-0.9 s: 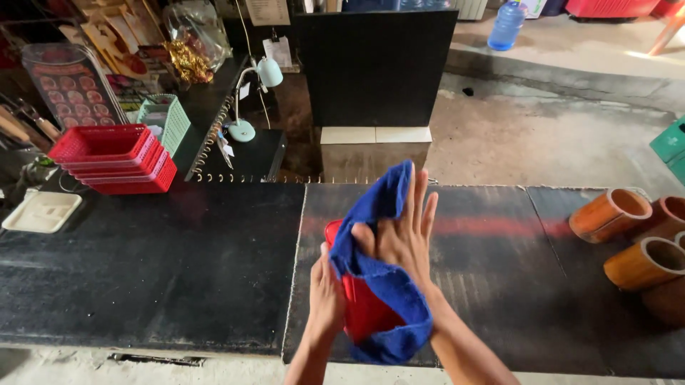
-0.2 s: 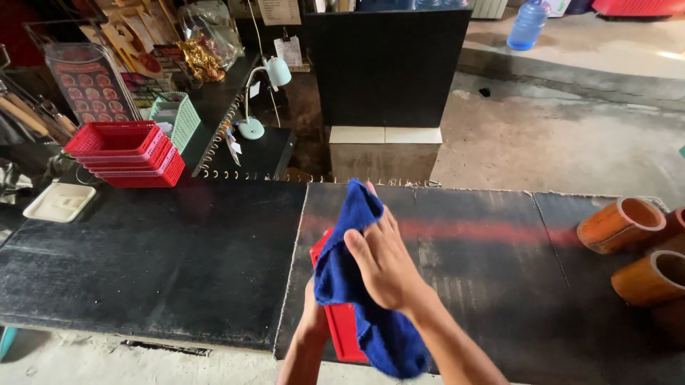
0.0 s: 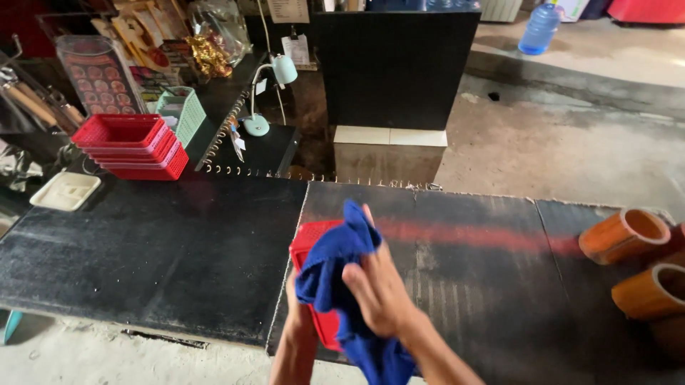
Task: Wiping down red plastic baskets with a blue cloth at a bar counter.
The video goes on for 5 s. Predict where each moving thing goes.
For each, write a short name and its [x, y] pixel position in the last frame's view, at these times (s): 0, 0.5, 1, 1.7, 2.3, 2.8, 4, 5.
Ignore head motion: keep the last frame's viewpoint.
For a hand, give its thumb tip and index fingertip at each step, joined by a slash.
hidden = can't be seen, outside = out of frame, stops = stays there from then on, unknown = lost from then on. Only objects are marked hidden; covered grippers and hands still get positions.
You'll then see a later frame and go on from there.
red plastic basket: [326, 280] [328, 266] [390, 258] [242, 185] [106, 118] [117, 123] stops
blue cloth: [351, 287] [372, 315] [422, 313] [320, 239] [190, 243] [198, 261] [123, 254] outside
left hand: [314, 258]/[334, 246] [304, 264]/[331, 253] [354, 307]/[303, 228] [213, 217]/[199, 176] [91, 131]/[68, 129] [96, 131]/[73, 105] [77, 158]/[84, 127] outside
right hand: [353, 262]/[361, 214] [401, 292]/[398, 279] [427, 281]/[439, 276] [339, 204]/[333, 202] [184, 224]/[182, 216] [162, 257]/[157, 249] [94, 236]/[99, 231] outside

